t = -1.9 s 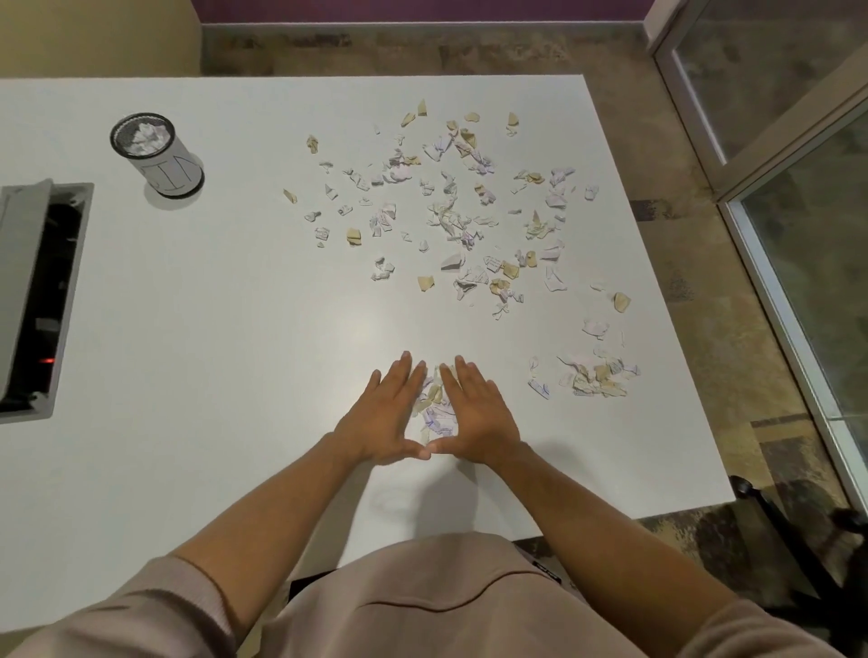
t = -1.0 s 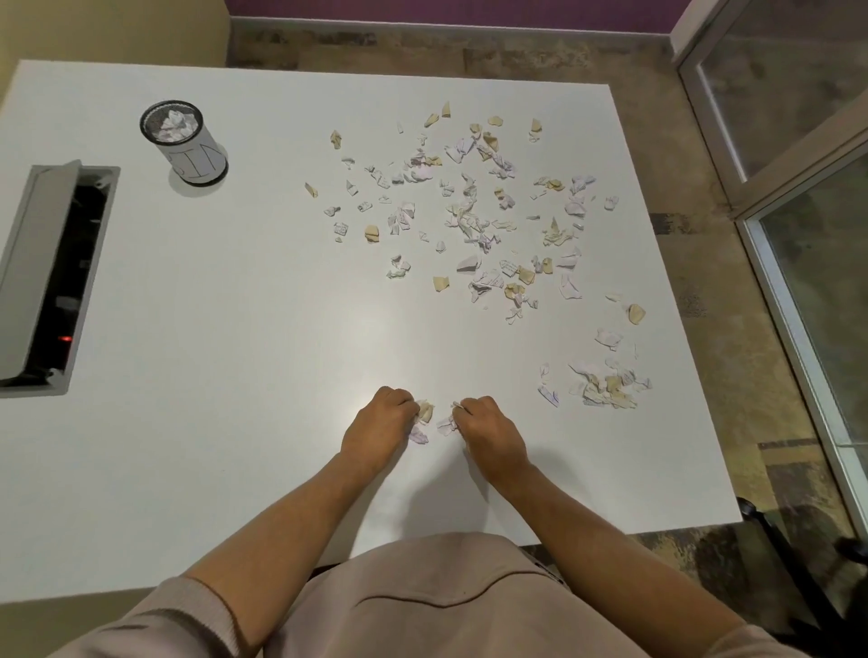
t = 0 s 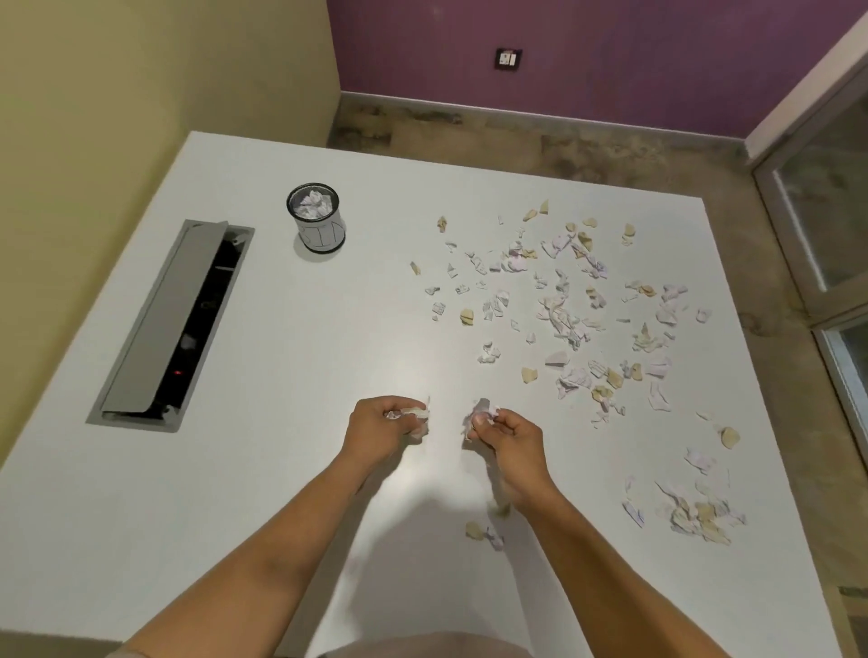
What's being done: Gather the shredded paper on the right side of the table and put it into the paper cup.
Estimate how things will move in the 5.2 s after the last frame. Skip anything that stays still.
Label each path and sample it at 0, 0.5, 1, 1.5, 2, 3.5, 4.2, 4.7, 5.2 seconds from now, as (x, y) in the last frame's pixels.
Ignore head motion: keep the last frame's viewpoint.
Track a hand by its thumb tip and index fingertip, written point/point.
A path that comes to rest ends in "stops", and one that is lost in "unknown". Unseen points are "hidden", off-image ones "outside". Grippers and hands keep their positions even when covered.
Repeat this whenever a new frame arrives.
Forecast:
handful of shredded paper: (412, 417) (331, 299) (301, 191) (309, 194) (309, 194) hidden hidden hidden hidden
handful of shredded paper: (479, 419) (406, 296) (386, 285) (386, 295) (370, 271) (300, 203) hidden hidden hidden
left hand: (414, 426)/(424, 416) (337, 306)/(340, 293) (301, 199)/(301, 189) (302, 192)/(296, 170) (298, 279)/(303, 273) (332, 336)/(319, 309) stops
right hand: (475, 420)/(474, 423) (395, 304)/(396, 301) (379, 292)/(378, 290) (378, 300)/(378, 301) (365, 274)/(366, 274) (308, 198)/(308, 205) (311, 214)/(314, 220) (306, 200)/(303, 210) (311, 218)/(317, 226)

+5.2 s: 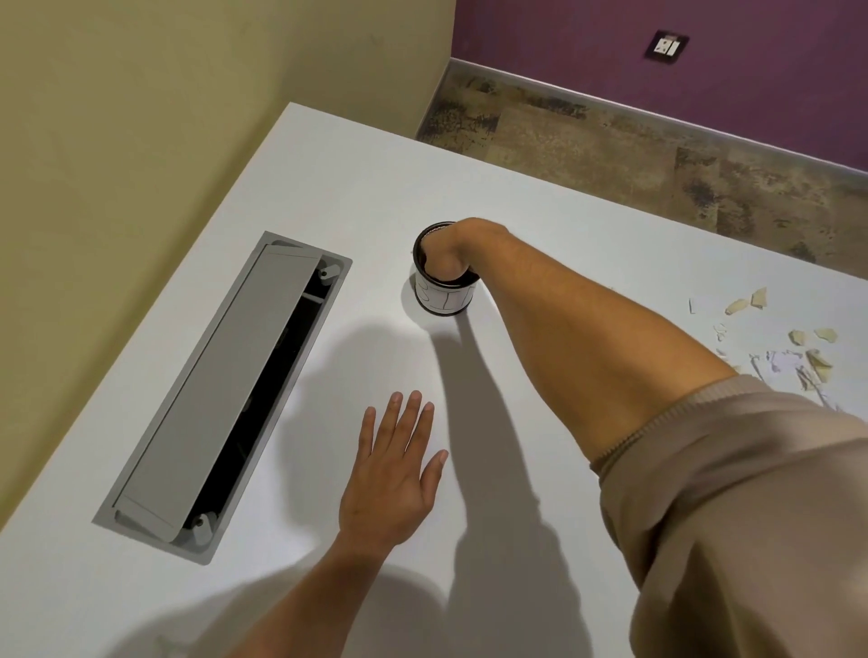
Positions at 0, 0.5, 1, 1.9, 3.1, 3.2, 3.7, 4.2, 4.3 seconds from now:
left hand: (436, 455)/(423, 406) (438, 454)/(424, 404) (436, 456)/(424, 416) outside outside/(813, 641) outside/(804, 581) outside/(852, 628) outside outside
right hand: (440, 274)/(441, 281) (458, 237)/(443, 244) (640, 476)/(629, 453) outside outside outside outside outside outside

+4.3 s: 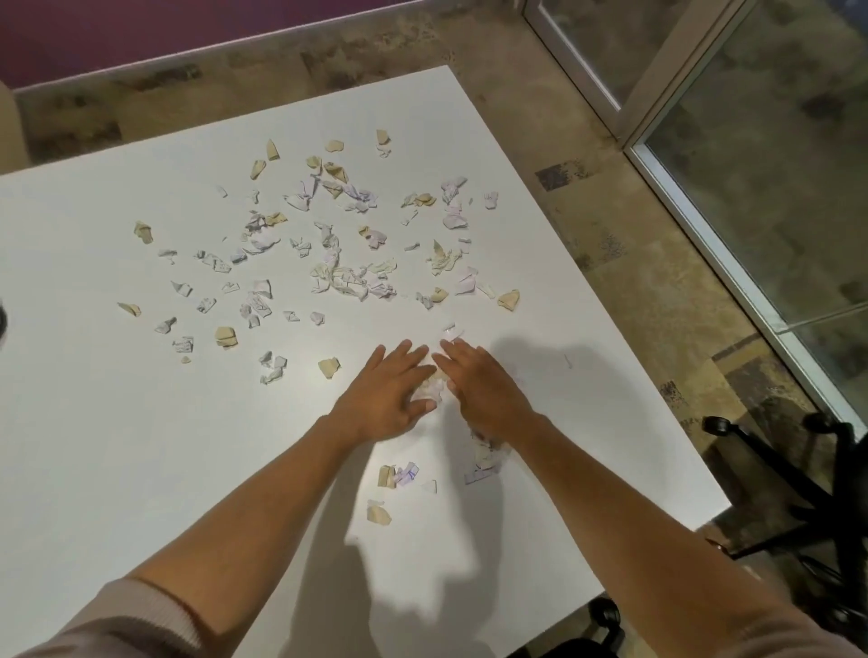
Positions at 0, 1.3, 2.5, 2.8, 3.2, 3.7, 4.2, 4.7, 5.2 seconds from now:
handful of shredded paper: (429, 389) (417, 444) (147, 416) outside outside outside outside outside hidden
handful of shredded paper: (487, 450) (449, 455) (219, 428) (57, 407) outside outside outside outside outside
left hand: (434, 404)/(431, 365) (410, 461)/(416, 452) (172, 438)/(164, 419) outside outside outside outside (3, 451)/outside (1, 451)/outside
right hand: (454, 383)/(437, 354) (472, 469)/(456, 451) (252, 403)/(253, 406) (122, 390)/(116, 388) (32, 376)/(44, 371) (11, 373)/outside outside outside outside

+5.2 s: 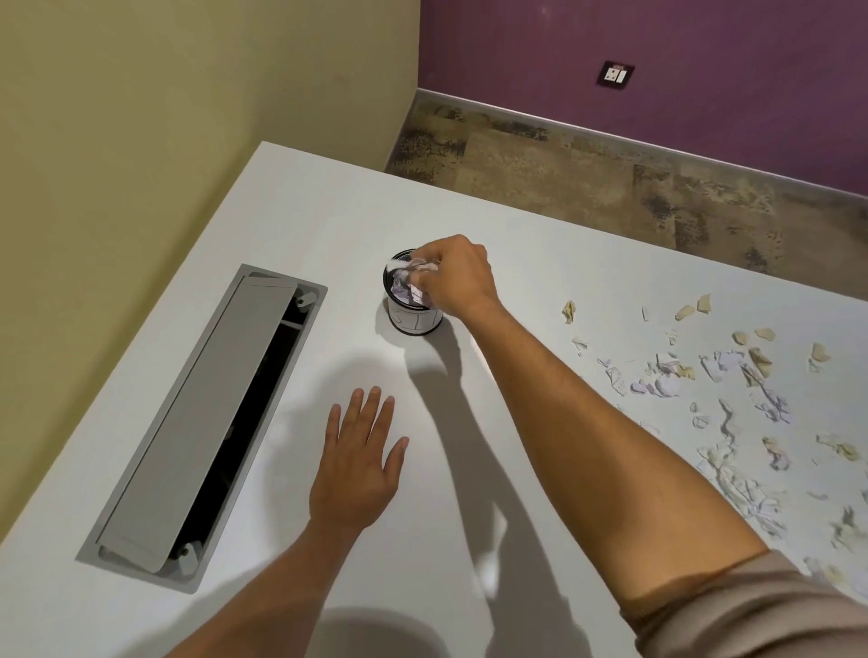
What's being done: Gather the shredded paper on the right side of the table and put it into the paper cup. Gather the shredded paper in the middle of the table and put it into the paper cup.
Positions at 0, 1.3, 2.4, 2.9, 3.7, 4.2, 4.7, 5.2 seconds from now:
left hand: (400, 440)/(387, 399) (400, 440)/(386, 398) (399, 441)/(386, 404) (398, 474)/(412, 445) outside/(633, 635) outside outside/(742, 641) outside/(693, 642)
right hand: (419, 275)/(413, 261) (408, 284)/(411, 270) (417, 276)/(422, 264) (534, 389)/(514, 349) outside outside outside outside

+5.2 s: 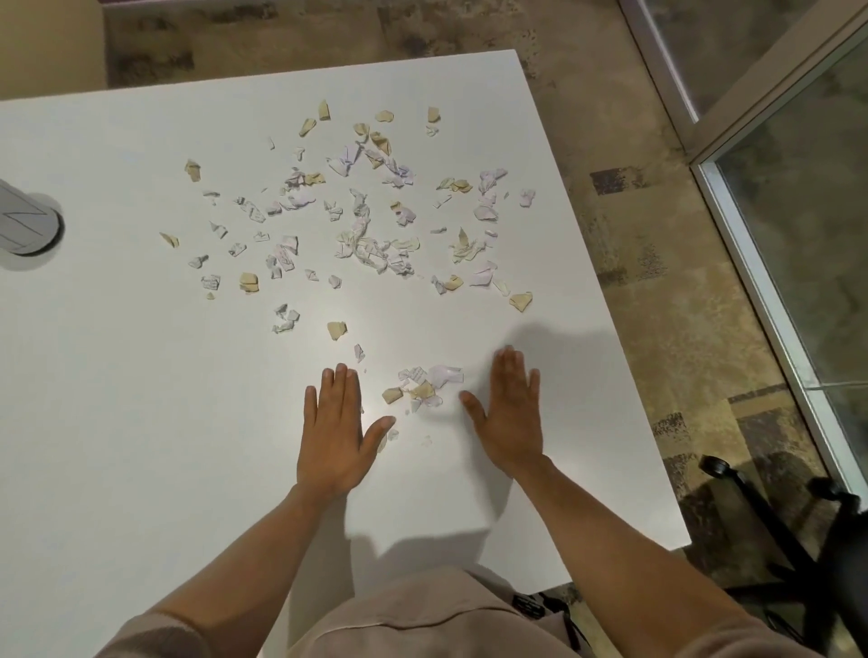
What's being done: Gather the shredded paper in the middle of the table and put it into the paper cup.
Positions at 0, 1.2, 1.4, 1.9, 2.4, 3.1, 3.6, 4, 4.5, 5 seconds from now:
handful of shredded paper: hidden hidden hidden hidden hidden (381, 253) (394, 328) (385, 359) (399, 369) (390, 370)
handful of shredded paper: hidden hidden hidden hidden hidden (444, 277) (409, 330) (417, 360) (417, 374) (408, 386)
left hand: (384, 418)/(348, 374) (388, 493)/(392, 436) (391, 467)/(390, 412) (344, 367)/(339, 348) (313, 303)/(288, 289) (381, 263)/(366, 230) (384, 335)/(392, 318) (369, 358)/(357, 325) (406, 404)/(397, 349) (381, 386)/(383, 391)
right hand: (467, 392)/(503, 352) (429, 490)/(437, 435) (417, 488)/(421, 430) (437, 384)/(452, 355) (486, 301)/(515, 277) (436, 260)/(460, 231) (410, 351)/(408, 319) (432, 333)/(450, 307) (401, 402)/(419, 338) (426, 407)/(411, 395)

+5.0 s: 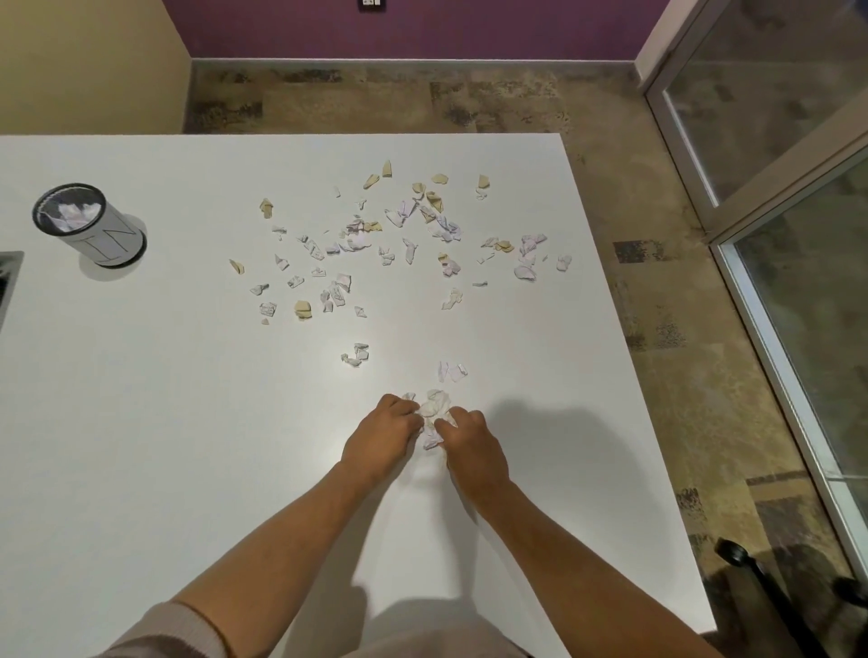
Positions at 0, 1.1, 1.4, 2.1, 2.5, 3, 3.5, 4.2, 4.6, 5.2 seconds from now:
handful of shredded paper: (426, 410) (286, 386) (173, 347) (38, 208) (62, 203) (84, 210) (105, 211) (43, 206) (43, 206) hidden
handful of shredded paper: (441, 427) (364, 402) (274, 375) (180, 321) (175, 315) (178, 324) (171, 321) (130, 261) (79, 191) (56, 218)
left hand: (416, 425)/(416, 430) (292, 407)/(285, 402) (180, 370)/(175, 366) (61, 219)/(32, 218) (66, 190)/(40, 193) (57, 211)/(72, 207) (79, 208)/(87, 206) (98, 320)/(98, 304) (111, 330)/(107, 307) (114, 329)/(107, 305)
right hand: (456, 450)/(443, 437) (348, 398)/(348, 396) (256, 376)/(258, 372) (168, 321)/(158, 314) (156, 316)/(151, 304) (164, 329)/(157, 322) (157, 325)/(152, 324) (115, 269)/(110, 264) (68, 198)/(66, 190) (72, 212)/(71, 213)

